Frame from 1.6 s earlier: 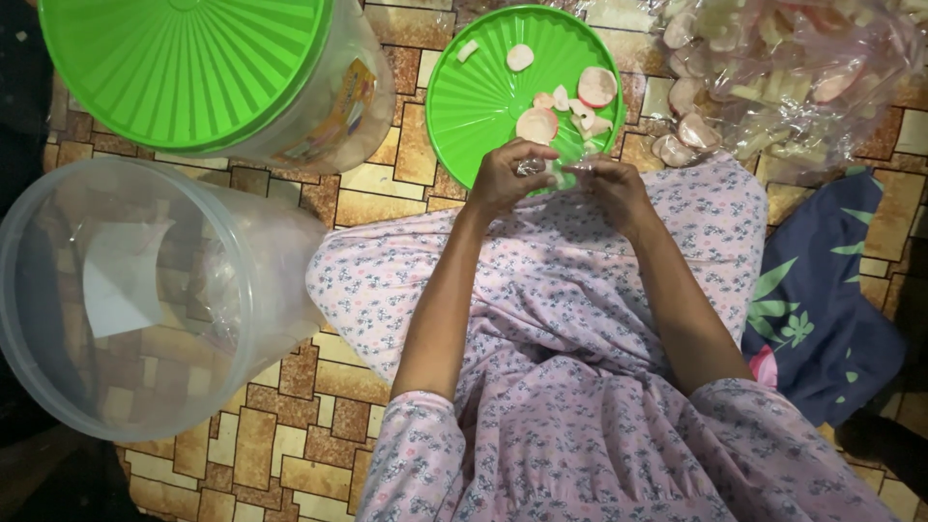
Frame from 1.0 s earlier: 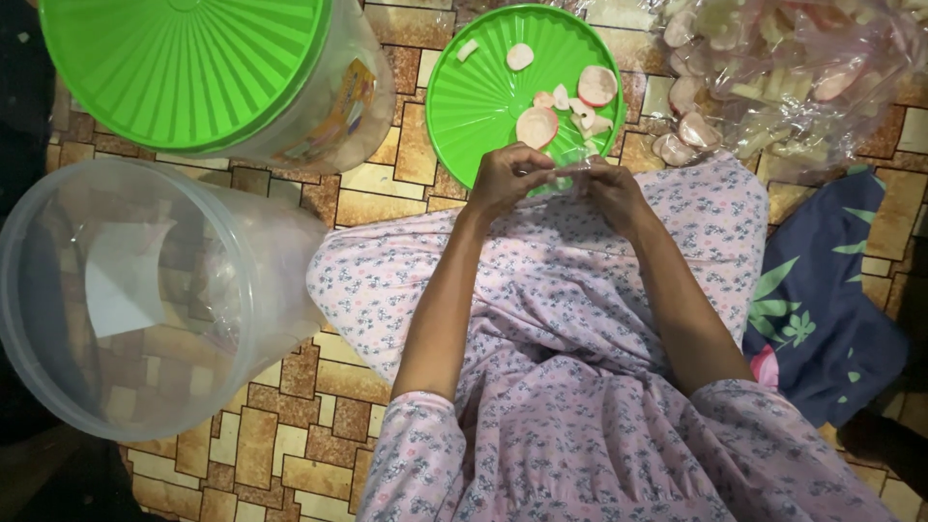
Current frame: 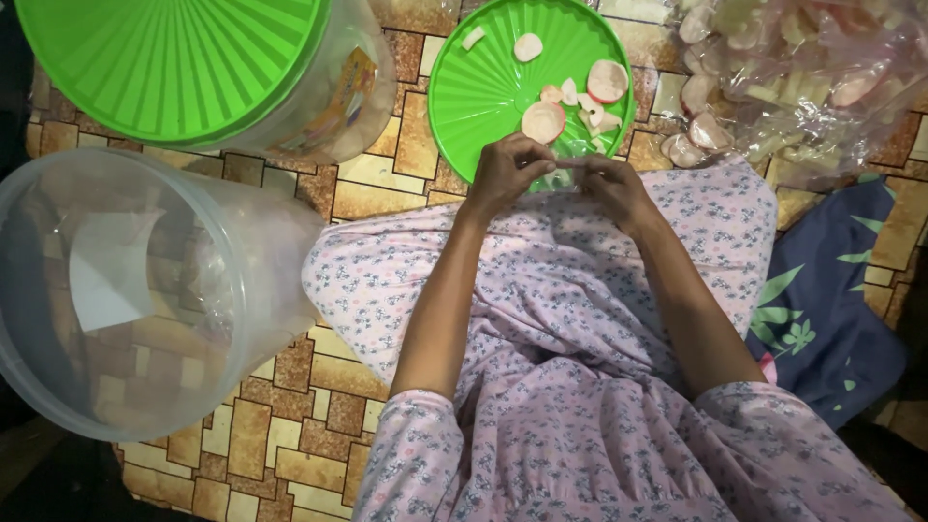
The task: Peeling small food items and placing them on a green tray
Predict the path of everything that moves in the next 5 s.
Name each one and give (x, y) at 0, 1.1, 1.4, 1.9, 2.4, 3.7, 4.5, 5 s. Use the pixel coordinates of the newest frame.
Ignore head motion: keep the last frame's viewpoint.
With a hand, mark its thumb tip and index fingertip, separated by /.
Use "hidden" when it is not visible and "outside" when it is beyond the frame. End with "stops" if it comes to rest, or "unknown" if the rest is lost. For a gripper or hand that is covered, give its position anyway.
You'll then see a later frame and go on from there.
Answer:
small clear plastic bag: (560, 173) (528, 125) (530, 128) (549, 148) (557, 158) (568, 179) (563, 159) (562, 172)
round pink-rimmed cracker: (608, 81) (598, 89) (595, 102) (588, 157) (584, 161) (571, 175) (568, 148) (562, 158)
left hand: (556, 171)/(555, 159) (507, 126)/(503, 125) (510, 129)/(507, 129) (540, 149)/(537, 145) (544, 159)/(542, 155) (560, 183)/(553, 116) (568, 161)/(561, 128) (559, 165)/(554, 125)
right hand: (581, 178)/(567, 171) (613, 92)/(619, 70) (612, 95)/(616, 89) (594, 146)/(604, 133) (592, 149)/(596, 134) (578, 161)/(583, 141) (572, 163)/(593, 135) (576, 157)/(579, 133)

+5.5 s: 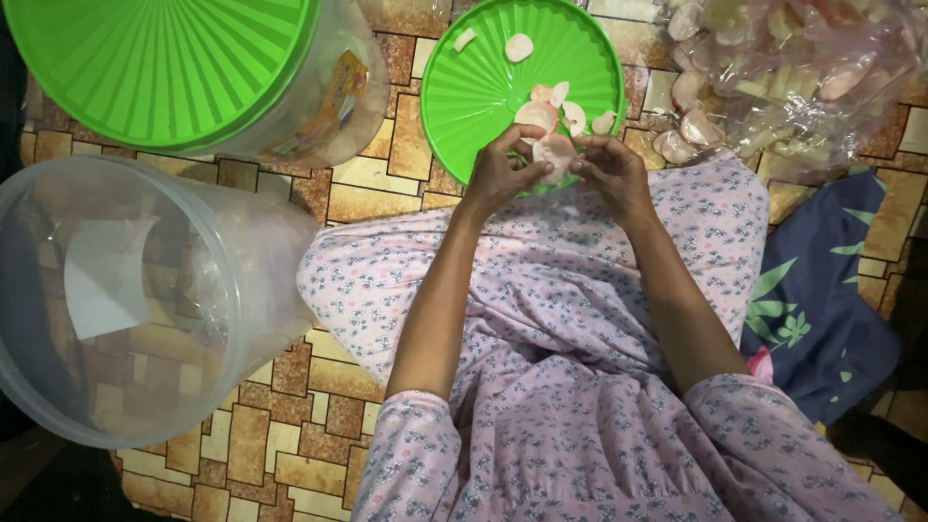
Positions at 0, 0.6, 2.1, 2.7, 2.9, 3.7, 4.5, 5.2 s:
small clear plastic bag: (555, 171) (559, 179) (559, 180) (555, 177) (551, 178) (543, 187) (548, 186) (561, 203)
round pink-rimmed cracker: (552, 158) (552, 163) (556, 164) (555, 168) (551, 172) (540, 187) (545, 187) (559, 209)
left hand: (549, 169)/(542, 133) (551, 177)/(546, 140) (539, 169)/(539, 159) (536, 171)/(542, 152) (529, 174)/(542, 152) (526, 170)/(545, 150) (544, 169)/(556, 152) (556, 195)/(556, 182)
right hand: (571, 164)/(578, 137) (574, 163)/(581, 138) (566, 169)/(567, 136) (555, 189)/(562, 140) (556, 189)/(560, 145) (552, 204)/(557, 173) (553, 178)/(556, 173) (568, 168)/(568, 157)

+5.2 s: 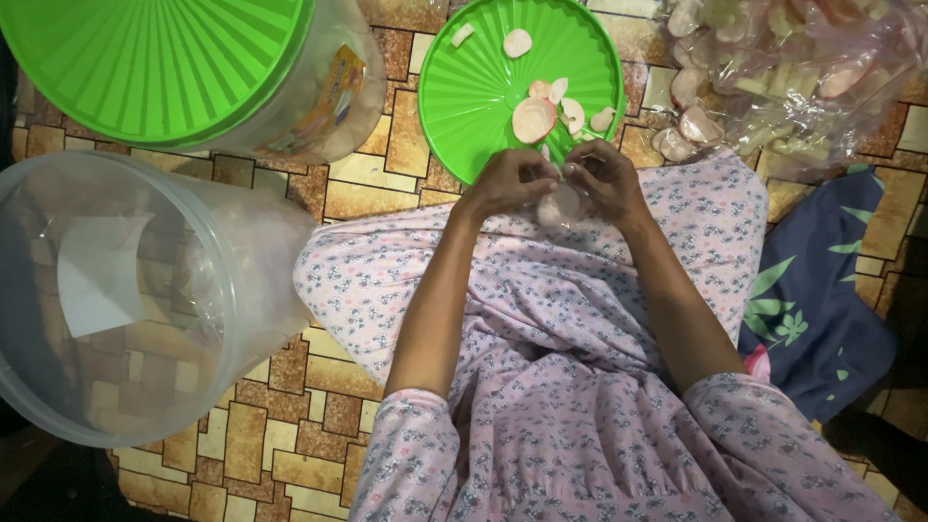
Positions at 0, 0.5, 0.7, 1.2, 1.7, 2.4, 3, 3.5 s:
small clear plastic bag: (560, 200) (552, 189) (550, 189) (549, 182) (564, 169) (729, 101) stops
round pink-rimmed cracker: (558, 206) (549, 193) (547, 195) (546, 189) (559, 174) (726, 101) stops
left hand: (556, 192)/(555, 179) (549, 173)/(544, 161) (547, 176)/(544, 170) (555, 175)/(543, 163) (550, 190)/(542, 179) (539, 177)/(537, 170) (533, 162)/(533, 146) (536, 175)/(533, 160)
right hand: (567, 165)/(567, 153) (567, 166)/(569, 150) (560, 174)/(562, 169) (566, 169)/(570, 165) (587, 149)/(587, 148) (780, 120)/(807, 99) (783, 251)/(789, 231) (739, 290)/(785, 279)

